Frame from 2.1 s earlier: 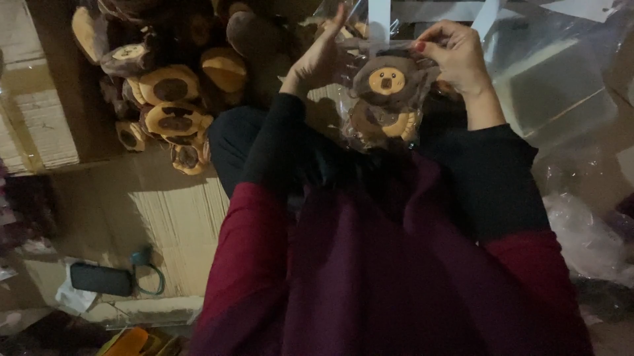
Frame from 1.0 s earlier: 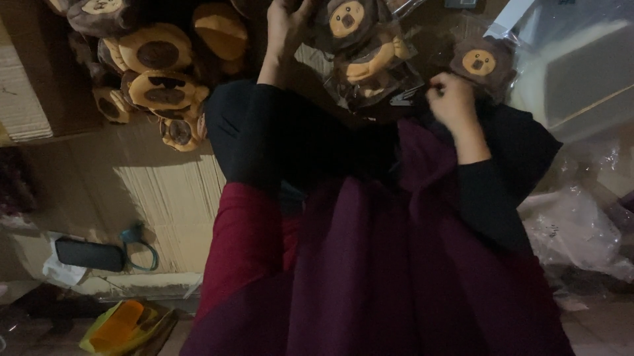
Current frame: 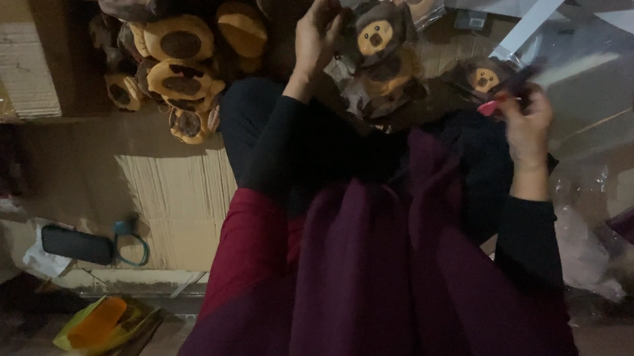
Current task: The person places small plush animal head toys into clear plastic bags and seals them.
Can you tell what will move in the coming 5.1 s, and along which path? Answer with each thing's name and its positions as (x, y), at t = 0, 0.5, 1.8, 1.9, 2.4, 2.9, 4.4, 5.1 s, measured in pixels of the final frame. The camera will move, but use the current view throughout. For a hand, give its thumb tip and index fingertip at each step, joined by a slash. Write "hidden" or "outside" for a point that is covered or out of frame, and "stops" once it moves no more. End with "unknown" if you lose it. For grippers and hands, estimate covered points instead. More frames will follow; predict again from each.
bagged brown bear plush: (375, 37) (390, 52) (413, 81) (415, 80) (475, 76) (443, 82) hidden hidden
white strip with bagged plush toys: (386, 79) (396, 95) (412, 112) (411, 114) (401, 80) (392, 73) (437, 110) (436, 133)
pink and silver stapler: (508, 92) (524, 88) (433, 51) (438, 48) (538, 64) (490, 57) (434, 104) (449, 124)
left hand: (343, 17)/(342, 10) (356, 30)/(353, 27) (404, 55)/(393, 51) (406, 51)/(396, 46) (376, 56)/(379, 48) (362, 50)/(368, 45) (417, 112)/(414, 112) (419, 99)/(414, 98)
right hand: (503, 93)/(509, 86) (538, 74)/(529, 70) (441, 51)/(437, 34) (446, 52)/(445, 42) (515, 62)/(523, 63) (476, 59)/(492, 57) (426, 113)/(438, 108) (448, 95)/(452, 92)

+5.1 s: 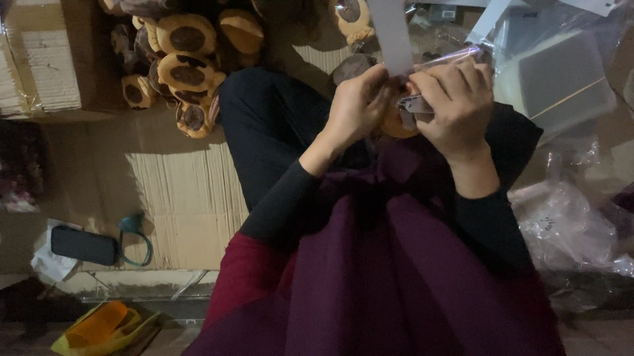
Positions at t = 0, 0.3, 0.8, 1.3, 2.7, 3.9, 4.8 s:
white strip with bagged plush toys: (401, 107) (408, 95) (409, 64) (409, 65) (410, 67) (405, 83) (379, 57)
pink and silver stapler: (416, 105) (467, 86) hidden hidden (432, 31) (540, 58) (508, 93)
left hand: (391, 89)/(387, 89) (374, 75)/(378, 72) (360, 43)/(358, 38) (362, 42)/(363, 34) (412, 62)/(409, 48) (383, 53)/(392, 46) (425, 71)/(424, 22)
right hand: (411, 78)/(414, 75) (445, 74)/(443, 77) (500, 103)/(454, 75) (460, 91)/(453, 73) outside/(453, 27) (552, 18)/(563, 20) (489, 97)/(492, 93)

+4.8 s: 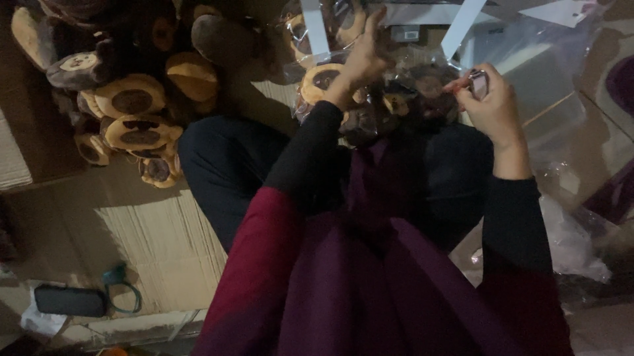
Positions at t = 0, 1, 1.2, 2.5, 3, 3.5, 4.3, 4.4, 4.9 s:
bagged brown bear plush: (430, 87) (369, 167) (363, 162) (363, 156) (361, 145) (362, 147) (359, 145) (355, 148) (357, 155)
pink and silver stapler: (478, 84) (448, 133) (435, 125) (430, 121) (428, 129) (414, 138) (426, 132) (436, 125) (414, 114)
left hand: (393, 61)/(385, 8) (327, 129)/(340, 128) (332, 130)/(338, 121) (335, 120)/(342, 118) (350, 119)/(354, 122) (357, 121)/(361, 123) (351, 118)/(350, 125) stops
right hand: (459, 88)/(462, 85) (423, 134)/(421, 129) (401, 138)/(410, 118) (398, 129)/(404, 121) (405, 136)/(404, 119) (387, 145)/(391, 136) (398, 130)/(399, 123) (407, 120)/(413, 102) (389, 121)/(393, 116)

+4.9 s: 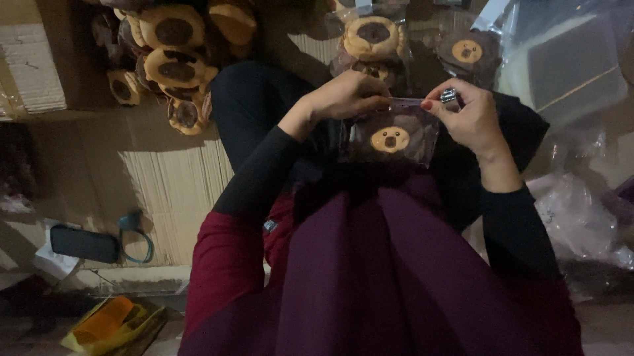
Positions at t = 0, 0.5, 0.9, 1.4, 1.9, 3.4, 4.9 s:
bagged brown bear plush: (389, 135) (380, 61) (365, 47) (370, 37) (373, 34) (392, 62) (466, 52)
white strip with bagged plush toys: (372, 36) (372, 36) (372, 36) (372, 36) (371, 50) (367, 93) (423, 66)
pink and silver stapler: (451, 99) (430, 20) (406, 11) (412, 8) (479, 63) outside (520, 82)
left hand: (388, 101)/(391, 104) (362, 34)/(365, 41) (352, 20)/(355, 26) (356, 21)/(362, 18) (352, 16)/(355, 13) (383, 36)/(383, 19) outside
right hand: (425, 105)/(429, 100) (409, 31)/(412, 29) (386, 21)/(392, 19) (394, 15)/(395, 11) (484, 46)/(480, 38) outside (505, 63)/(525, 51)

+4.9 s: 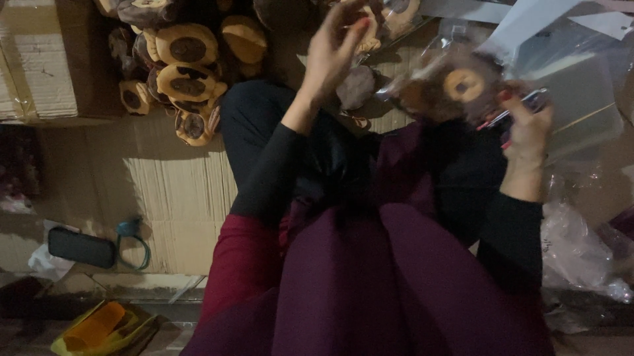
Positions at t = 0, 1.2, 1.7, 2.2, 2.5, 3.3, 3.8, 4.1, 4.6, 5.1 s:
bagged brown bear plush: (463, 84) (507, 22) (507, 22) (507, 22) (507, 22) (507, 22) (507, 22) hidden hidden hidden
white strip with bagged plush toys: (421, 96) (460, 43) stops
pink and silver stapler: (515, 111) (551, 112) (482, 79) (475, 104) (472, 103) (486, 114) (493, 116) (489, 114) (491, 177) (491, 177)
bagged orange plush: (399, 16) (386, 23) (410, 86) (405, 107) (403, 120) (400, 123) (401, 120) (389, 115) (399, 131) (395, 140)
left hand: (365, 22)/(366, 4) (339, 6)/outside (390, 33)/(387, 38) (404, 86)/(402, 47) (402, 96)/(406, 61) (403, 91)/(397, 65) (384, 67)/(397, 64) (371, 59)/(381, 60) (402, 74)/(415, 75) (423, 93)/(428, 91)
right hand: (502, 92)/(520, 82) (558, 98)/(556, 100) (438, 88)/(450, 69) (431, 112)/(447, 95) (424, 113)/(447, 72) (456, 97)/(460, 90) (461, 95)/(470, 92) (469, 116)/(484, 93) (510, 124)/(519, 100) (477, 113)/(469, 110)

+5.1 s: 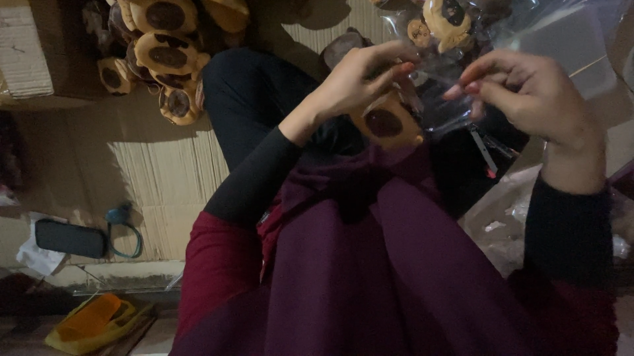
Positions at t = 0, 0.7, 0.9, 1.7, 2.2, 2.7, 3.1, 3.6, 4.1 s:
bagged orange plush: (387, 120) (388, 121) (385, 118) (384, 109) (374, 105) (382, 77) (395, 71) (393, 82) (399, 84)
left hand: (413, 69)/(418, 67) (426, 66)/(421, 75) (430, 67)/(426, 76) (424, 60)/(426, 68) (409, 53)/(411, 61) (387, 10)/(396, 15) (387, 7)/(397, 2) (379, 15)/(386, 16) (372, 15)/(387, 10)
right hand: (469, 87)/(460, 85) (454, 109)/(433, 105) (442, 122)/(421, 111) (417, 114)/(416, 107) (430, 89)/(426, 91) (541, 59)/(579, 9) (426, 54)/(446, 27) (448, 57)/(446, 48) (452, 56)/(452, 45)

